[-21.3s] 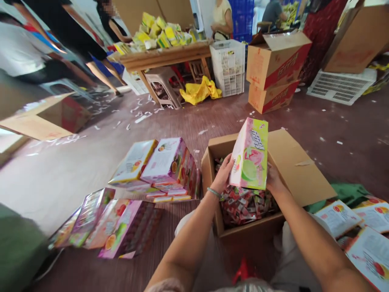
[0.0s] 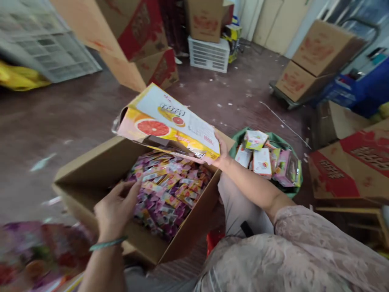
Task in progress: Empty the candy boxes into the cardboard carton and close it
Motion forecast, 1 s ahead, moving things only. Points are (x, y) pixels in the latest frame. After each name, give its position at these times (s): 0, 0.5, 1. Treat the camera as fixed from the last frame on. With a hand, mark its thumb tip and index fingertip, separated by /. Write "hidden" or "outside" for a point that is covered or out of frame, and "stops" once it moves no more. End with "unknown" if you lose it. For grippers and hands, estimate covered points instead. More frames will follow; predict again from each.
left hand: (141, 182)/(139, 186) (153, 188)/(155, 193) outside

